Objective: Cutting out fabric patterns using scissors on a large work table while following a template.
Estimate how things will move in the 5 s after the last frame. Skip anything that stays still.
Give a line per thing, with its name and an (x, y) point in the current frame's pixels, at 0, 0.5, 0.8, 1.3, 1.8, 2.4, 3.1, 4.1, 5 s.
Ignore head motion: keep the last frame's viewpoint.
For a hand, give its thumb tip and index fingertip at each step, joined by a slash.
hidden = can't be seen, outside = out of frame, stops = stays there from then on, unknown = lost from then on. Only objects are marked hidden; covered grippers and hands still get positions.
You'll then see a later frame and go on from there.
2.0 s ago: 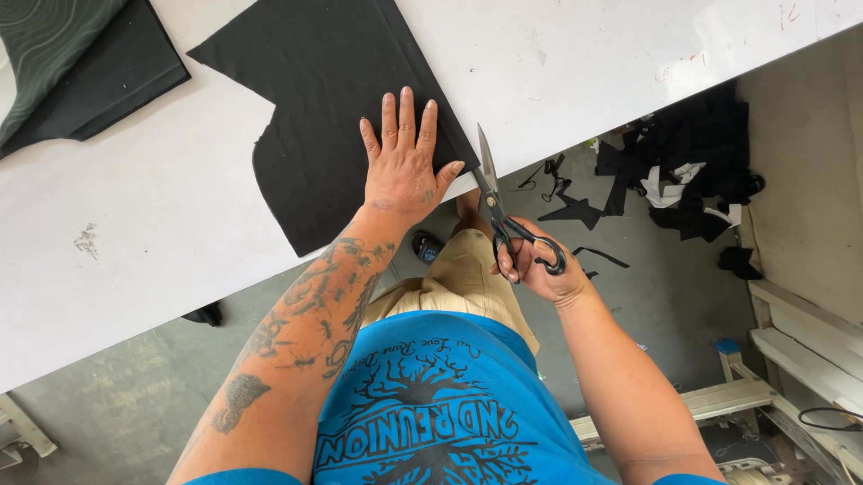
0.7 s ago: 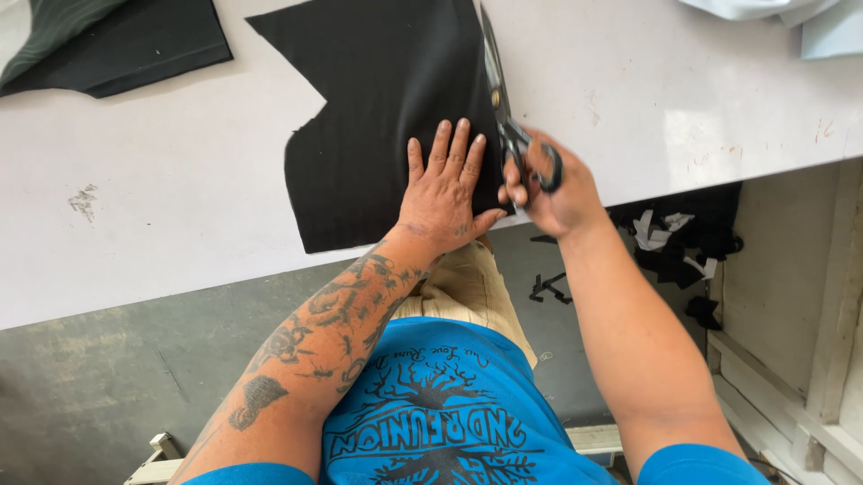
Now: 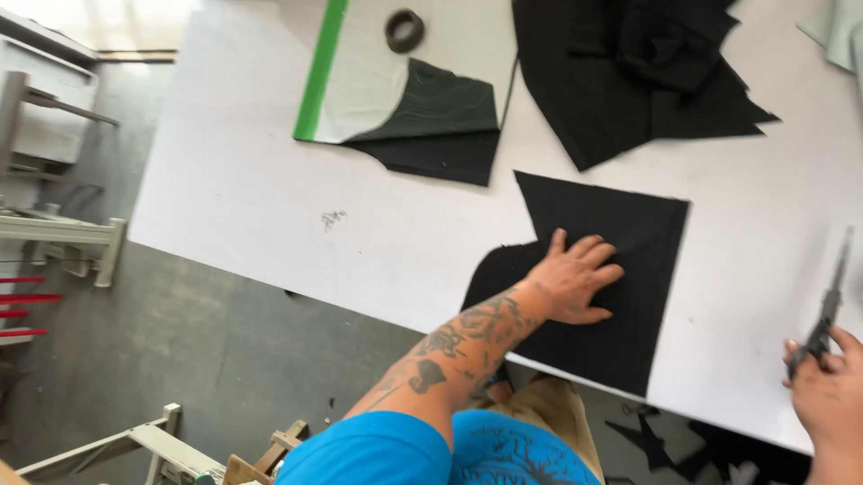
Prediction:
small notched black fabric piece: (593, 276) (489, 298) (485, 293) (458, 278) (427, 256) (433, 243) stops
pale printed fabric template with green band: (398, 74) (398, 74) (398, 74) (398, 74) (398, 74) (393, 109) (373, 81) stops
large hemmed black fabric panel: (445, 155) (445, 155) (445, 155) (445, 155) (436, 153) (421, 139) (440, 152) stops
left hand: (605, 316)/(619, 270) (489, 311)/(473, 280) (498, 299)/(485, 259) (414, 248)/(396, 218) (424, 243)/(414, 212) (432, 222)/(421, 192) (369, 209)/(344, 174) (367, 207)/(355, 179) (368, 219)/(363, 186)
right hand: (794, 342)/(827, 328) (601, 339)/(615, 315) (521, 319)/(548, 283) (482, 283)/(503, 246) (478, 189)/(476, 175) (481, 141)/(475, 137) (493, 208)/(507, 177) (490, 200)/(512, 165) (482, 220)/(526, 191)

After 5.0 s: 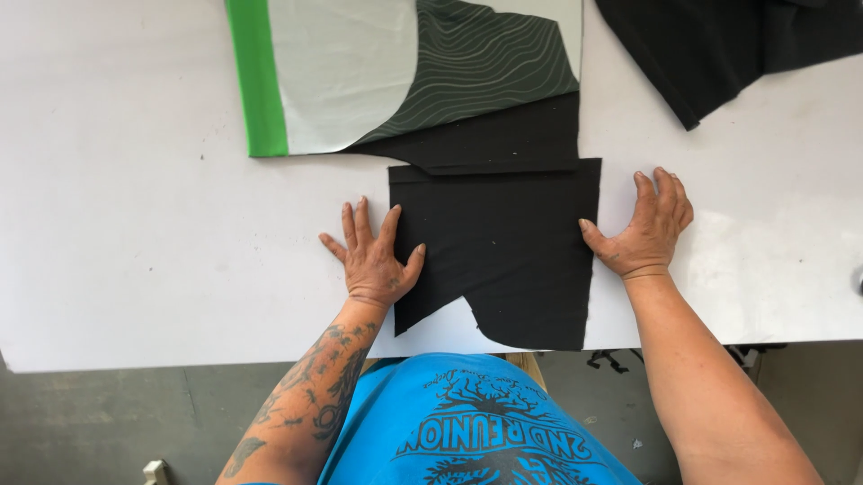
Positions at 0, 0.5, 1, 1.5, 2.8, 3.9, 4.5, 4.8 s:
pale printed fabric template with green band: (405, 67) (405, 67) (405, 67) (405, 67) (405, 67) (436, 35) (435, 53) (427, 89)
left hand: (421, 250)/(397, 208) (423, 248)/(397, 211) (427, 250)/(397, 209) (419, 232)/(399, 191) (429, 7)/outside (479, 224)/(471, 219) (483, 229)/(475, 228) (428, 238)/(423, 204)
right hand: (581, 220)/(637, 176) (583, 224)/(635, 180) (586, 218)/(637, 178) (573, 230)/(607, 180) (588, 228)/(632, 177) (543, 203)/(561, 185) (580, 185)/(605, 161) (576, 224)/(605, 185)

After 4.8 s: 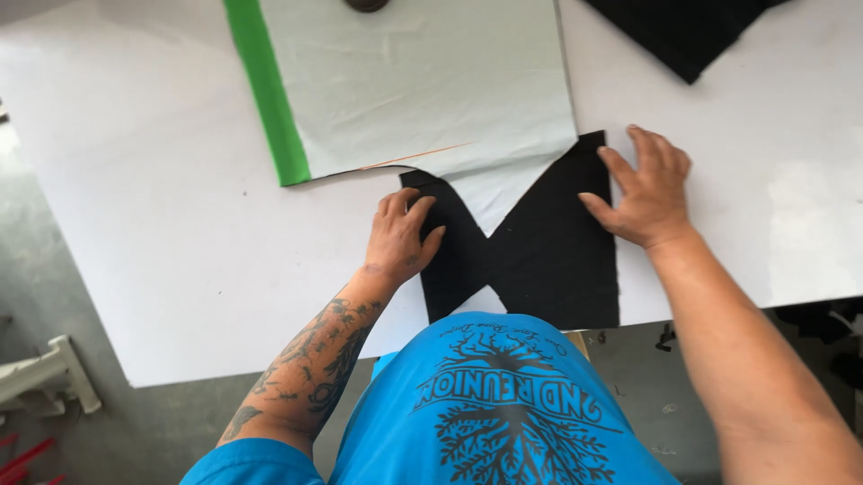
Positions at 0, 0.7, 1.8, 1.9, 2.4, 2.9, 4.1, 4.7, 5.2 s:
pale printed fabric template with green band: (411, 81) (411, 81) (413, 97) (410, 95) (422, 93) (401, 99) (400, 72) (372, 68) (396, 78)
left hand: (441, 229)/(431, 199) (450, 242)/(425, 190) (489, 233)/(475, 227) (488, 228)/(475, 229) (414, 72)/(404, 54) (437, 238)/(415, 180) (421, 83)/(408, 92) (452, 75)/(446, 74) (485, 213)/(479, 213)
right hand: (580, 194)/(604, 150) (602, 209)/(615, 148) (587, 205)/(614, 157) (587, 204)/(613, 157) (586, 206)/(611, 152) (596, 215)/(614, 153) (607, 198)/(639, 139) (608, 196)/(644, 137) (613, 181)/(656, 139)

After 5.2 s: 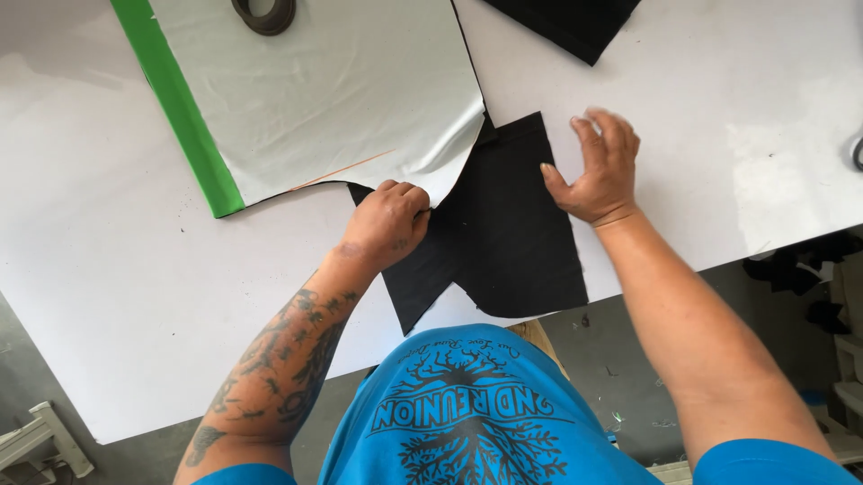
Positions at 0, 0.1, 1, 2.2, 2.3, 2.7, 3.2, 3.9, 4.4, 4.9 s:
black-handled tailor scissors: (858, 152) (858, 152) (858, 152) (858, 152) (858, 152) (858, 152) outside (538, 325) (360, 389) (373, 352)
pale printed fabric template with green band: (317, 94) (315, 91) (325, 94) (326, 108) (275, 126) stops
left hand: (423, 216)/(418, 217) (426, 219)/(421, 218) (429, 230)/(424, 225) (407, 236)/(409, 214) (396, 248)/(399, 207) (408, 273)/(423, 222) (403, 272)/(417, 226) stops
right hand: (540, 167)/(572, 120) (530, 166)/(537, 148) (466, 169)/(478, 152) (465, 239)/(449, 215) (466, 238)/(449, 216) (465, 235)/(451, 216) (859, 169)/outside (516, 345)/(549, 323) (363, 408)/(364, 387) (353, 374)/(378, 351)

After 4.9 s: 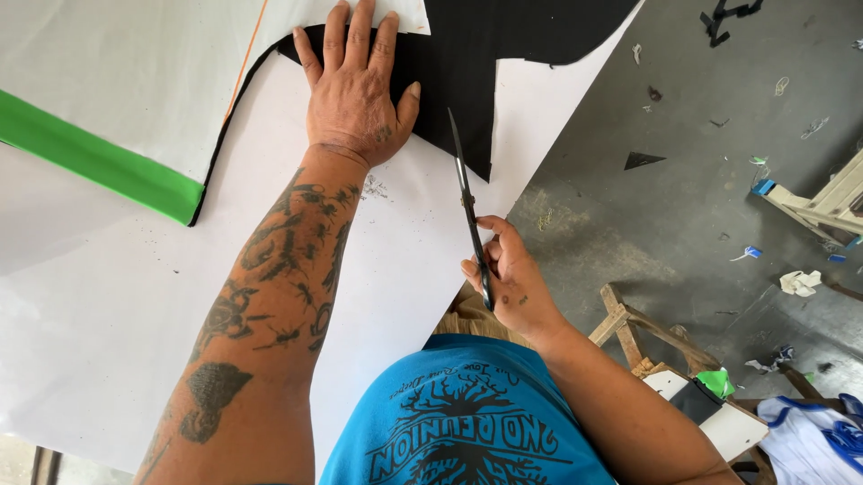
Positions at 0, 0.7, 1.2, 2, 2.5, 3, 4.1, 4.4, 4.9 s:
black-handled tailor scissors: (469, 209) (453, 167) (442, 133) (410, 58) (383, 7) outside outside outside outside
right hand: (469, 265)/(474, 223) (459, 242)/(468, 201) (454, 222)/(466, 189) (441, 178)/(456, 145) (430, 144)/(447, 112) (418, 109)/(436, 78) (397, 11)/outside outside outside

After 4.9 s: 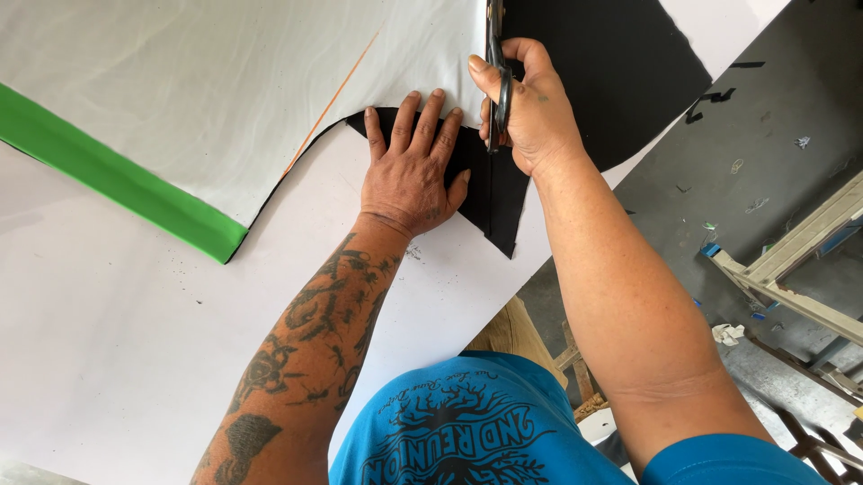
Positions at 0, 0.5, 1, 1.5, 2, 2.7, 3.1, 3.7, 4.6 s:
black-handled tailor scissors: (495, 30) (496, 32) outside outside outside (638, 57) (611, 110) (551, 162) (525, 153)
small notched black fabric piece: (604, 84) (604, 84) (574, 62) outside stops
left hand: (466, 174)/(456, 113) (468, 172)/(458, 111) (466, 173)/(455, 112) (469, 173)/(462, 108) (471, 167)/(466, 105) (468, 169)/(466, 106) (451, 190)/(393, 161) (463, 176)/(409, 143) (463, 181)/(409, 141)
right hand: (473, 57)/(487, 58) (465, 59)/(488, 59) (615, 59)/(681, 12) (617, 69)/(626, 28) (591, 31)/(597, 21) (660, 118)/(654, 85) (652, 153)/(632, 130) (588, 204)/(584, 175) (557, 192)/(556, 163)

